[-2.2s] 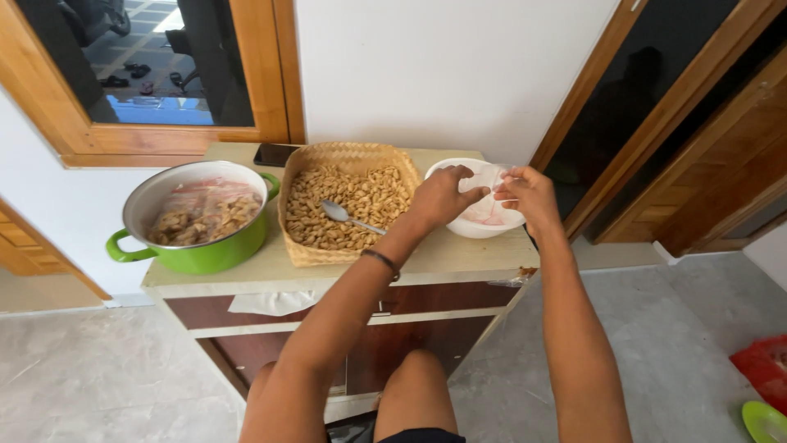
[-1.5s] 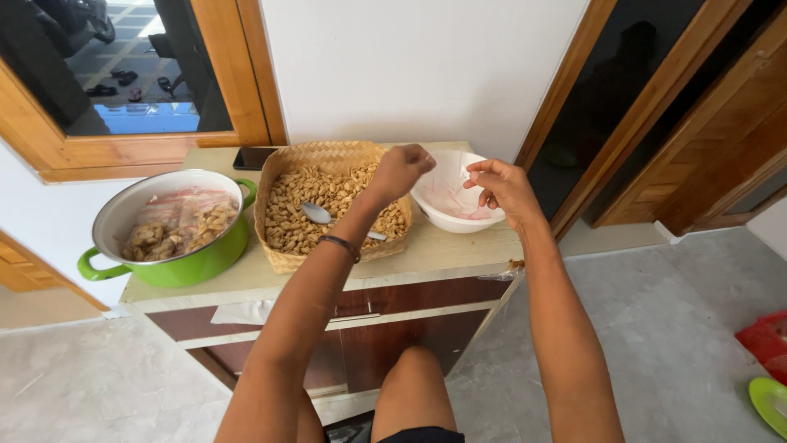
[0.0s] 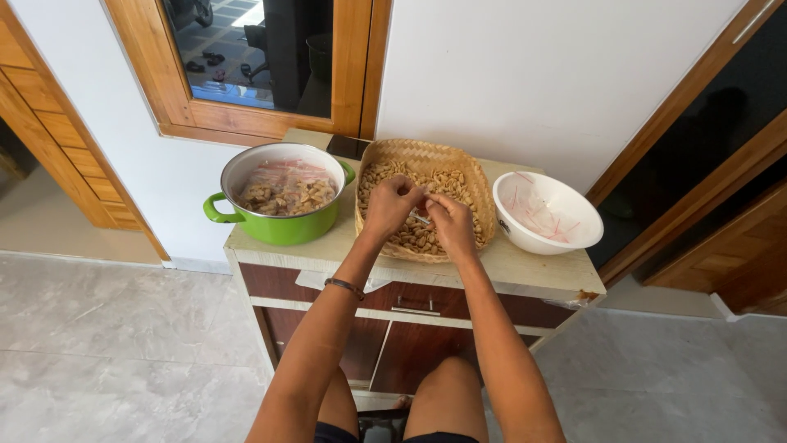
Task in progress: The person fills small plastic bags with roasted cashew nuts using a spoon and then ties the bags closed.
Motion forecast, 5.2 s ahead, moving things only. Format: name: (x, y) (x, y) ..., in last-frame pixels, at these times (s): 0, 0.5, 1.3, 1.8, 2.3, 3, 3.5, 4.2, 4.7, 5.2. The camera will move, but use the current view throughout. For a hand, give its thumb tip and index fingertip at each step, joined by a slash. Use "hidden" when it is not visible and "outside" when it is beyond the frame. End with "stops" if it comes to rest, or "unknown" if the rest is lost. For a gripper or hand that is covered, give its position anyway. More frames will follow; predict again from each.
small clear plastic bag: (422, 201) (423, 204) (427, 205) (427, 208) (422, 199) (428, 210) stops
left hand: (421, 188)/(419, 198) (421, 196)/(425, 204) (424, 206)/(428, 207) (420, 200)/(418, 205) (425, 206)/(423, 210) (422, 199)/(422, 198) (423, 204)/(426, 202) (435, 224)/(437, 193) stops
right hand: (428, 202)/(418, 198) (430, 200)/(421, 205) (431, 206)/(423, 210) (433, 208)/(423, 212) (428, 207)/(421, 207) (435, 207)/(428, 203) (435, 206)/(435, 201) (435, 204)/(433, 211) (438, 206)/(433, 212) (441, 205)/(438, 204)

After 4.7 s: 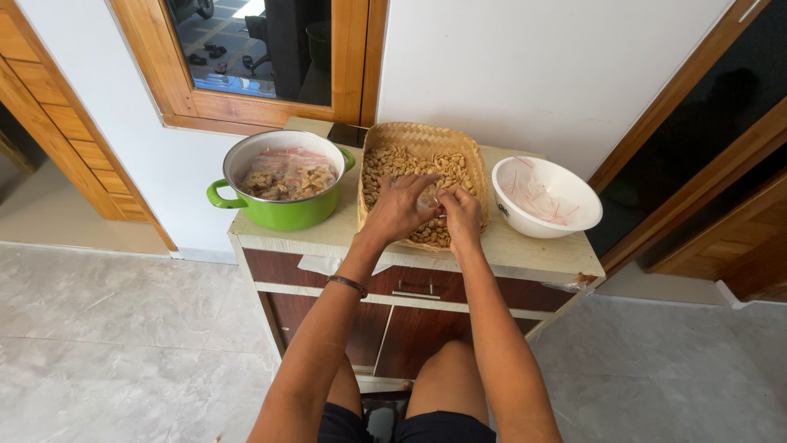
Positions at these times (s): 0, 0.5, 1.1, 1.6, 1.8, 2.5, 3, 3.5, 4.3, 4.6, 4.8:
small clear plastic bag: (428, 199) (428, 197) (431, 195) (431, 198) (429, 198) (431, 195) (432, 199) (430, 199) (431, 200) (397, 173) (395, 171)
left hand: (439, 208)/(441, 175) (437, 209)/(439, 175) (429, 207)/(439, 179) (434, 213)/(441, 181) (432, 208)/(438, 174) (419, 194)/(429, 179) (437, 212)/(441, 173) (442, 207)/(438, 181) (439, 204)/(438, 181) (413, 171)/(396, 149) (414, 173)/(395, 150)
right hand: (439, 192)/(434, 199) (442, 191)/(439, 190) (428, 191)/(422, 195) (420, 199)/(420, 198) (430, 198)/(428, 196) (437, 189)/(436, 192) (445, 186)/(437, 190) (440, 184)/(427, 195) (444, 182)/(425, 192) (437, 193)/(435, 187) (443, 215)/(443, 218)

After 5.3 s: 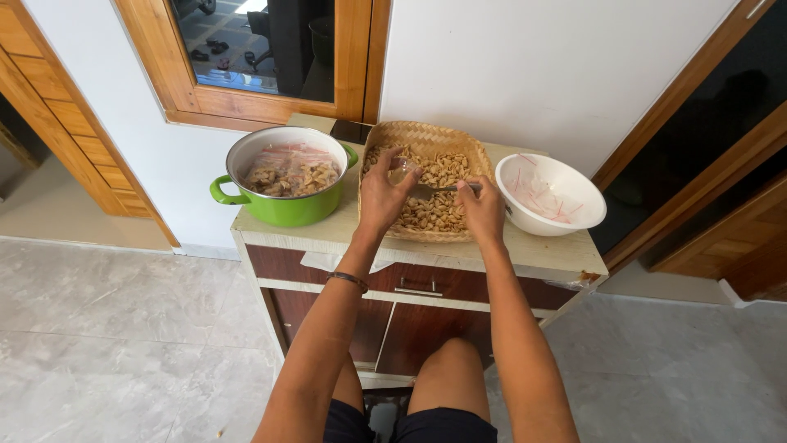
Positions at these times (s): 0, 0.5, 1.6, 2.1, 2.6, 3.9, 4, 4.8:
small clear plastic bag: (401, 170) (403, 169) (422, 183) (433, 189) (431, 190) (419, 185) (426, 191) (428, 197)
metal spoon: (439, 190) (440, 196) (473, 170) (468, 175) (456, 177) (452, 196) (458, 193) (426, 182)
left hand: (423, 171)/(402, 148) (425, 173)/(405, 150) (437, 195)/(426, 158) (444, 206)/(439, 170) (440, 204)/(438, 169) (430, 189)/(419, 156) (434, 195)/(426, 164) (443, 212)/(432, 177)
right hand: (461, 183)/(460, 188) (477, 181)/(462, 188) (531, 143)/(514, 156) (506, 132)/(491, 152) (502, 125)/(489, 148) (505, 169)/(493, 181) (516, 165)/(503, 177) (485, 132)/(476, 153)

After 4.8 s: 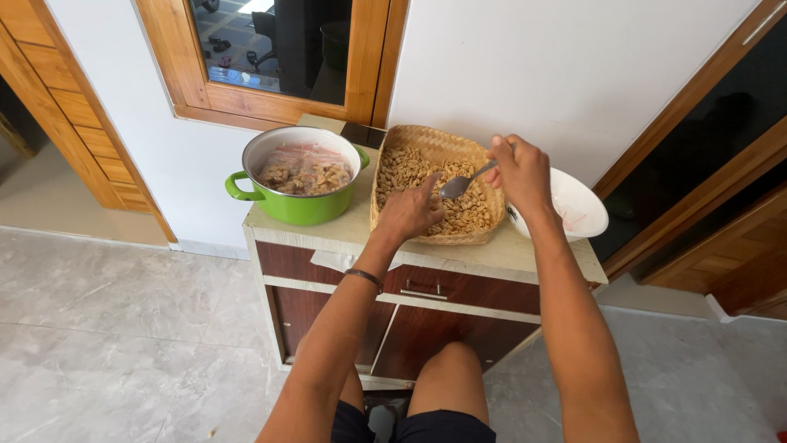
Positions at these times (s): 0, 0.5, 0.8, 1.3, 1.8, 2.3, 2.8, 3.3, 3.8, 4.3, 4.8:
metal spoon: (471, 177) (458, 212) (439, 192) stops
left hand: (450, 215)/(440, 180) (443, 215)/(435, 203) (439, 206)/(424, 206) (428, 179)/(423, 190) (412, 162)/(414, 175) (422, 170)/(419, 182) (427, 184)/(426, 189) (431, 190)/(431, 192) (428, 185)/(431, 190) (422, 177)/(428, 175) (433, 190)/(434, 193)
right hand: (497, 139)/(487, 159) (497, 208)/(495, 202) (507, 209)/(504, 203) (419, 197)/(421, 197) (426, 204)/(429, 197) (439, 203)/(432, 206) (434, 197)/(432, 196) (446, 189)/(442, 188) (439, 194)/(439, 193) stops

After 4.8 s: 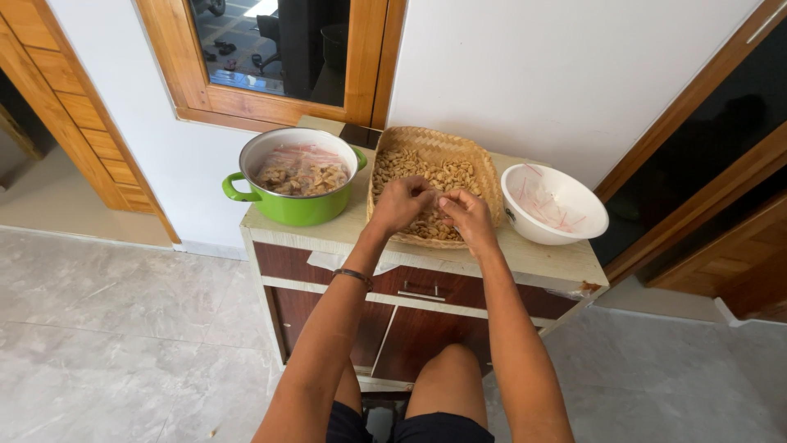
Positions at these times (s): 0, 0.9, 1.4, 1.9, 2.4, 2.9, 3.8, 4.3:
small clear plastic bag: (435, 207) (419, 161) (298, 162) hidden hidden hidden hidden hidden
left hand: (434, 194)/(435, 197) (427, 163)/(418, 139) (295, 152)/(287, 150) (332, 171)/(310, 156) (373, 193)/(368, 159) (407, 246)/(404, 242) (408, 253)/(407, 249) (410, 255)/(408, 253)
right hand: (440, 199)/(439, 196) (444, 197)/(440, 199) (428, 208)/(430, 210) (435, 203)/(435, 203) (437, 348)/(434, 341) (426, 380)/(418, 378) (562, 273)/(555, 274) (538, 174)/(537, 162)

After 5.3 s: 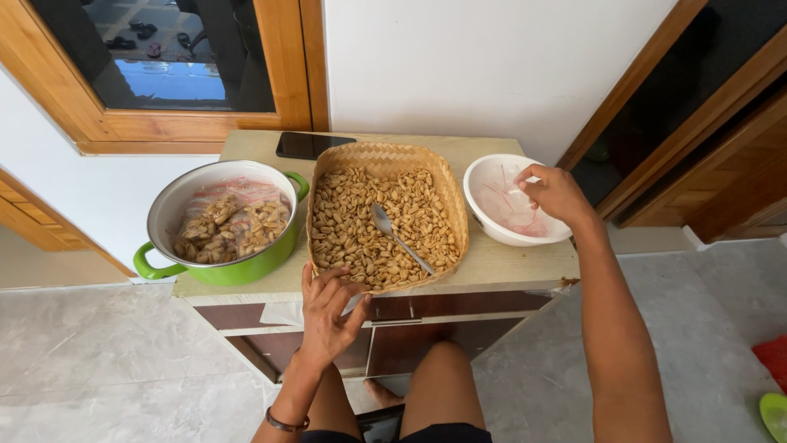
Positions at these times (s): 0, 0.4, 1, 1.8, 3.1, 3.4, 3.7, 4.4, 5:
small clear plastic bag: (516, 193) (525, 189) (531, 198) (457, 204) (385, 230) (385, 225) (387, 223) (385, 212) (389, 226)
left hand: (366, 294)/(365, 292) (368, 294)/(367, 290) (368, 293)/(367, 291) (387, 257)/(381, 241) (380, 222)/(384, 221) (378, 224)/(382, 227) (380, 228)/(382, 236) (375, 199)/(376, 189) (410, 252)/(403, 197)
right hand: (522, 183)/(518, 191) (535, 187)/(533, 178) (539, 210)/(533, 167) (462, 216)/(460, 171) (390, 230)/(378, 226) (396, 226)/(389, 220) (400, 223)/(394, 212) (405, 213)/(404, 208) (408, 214)/(399, 226)

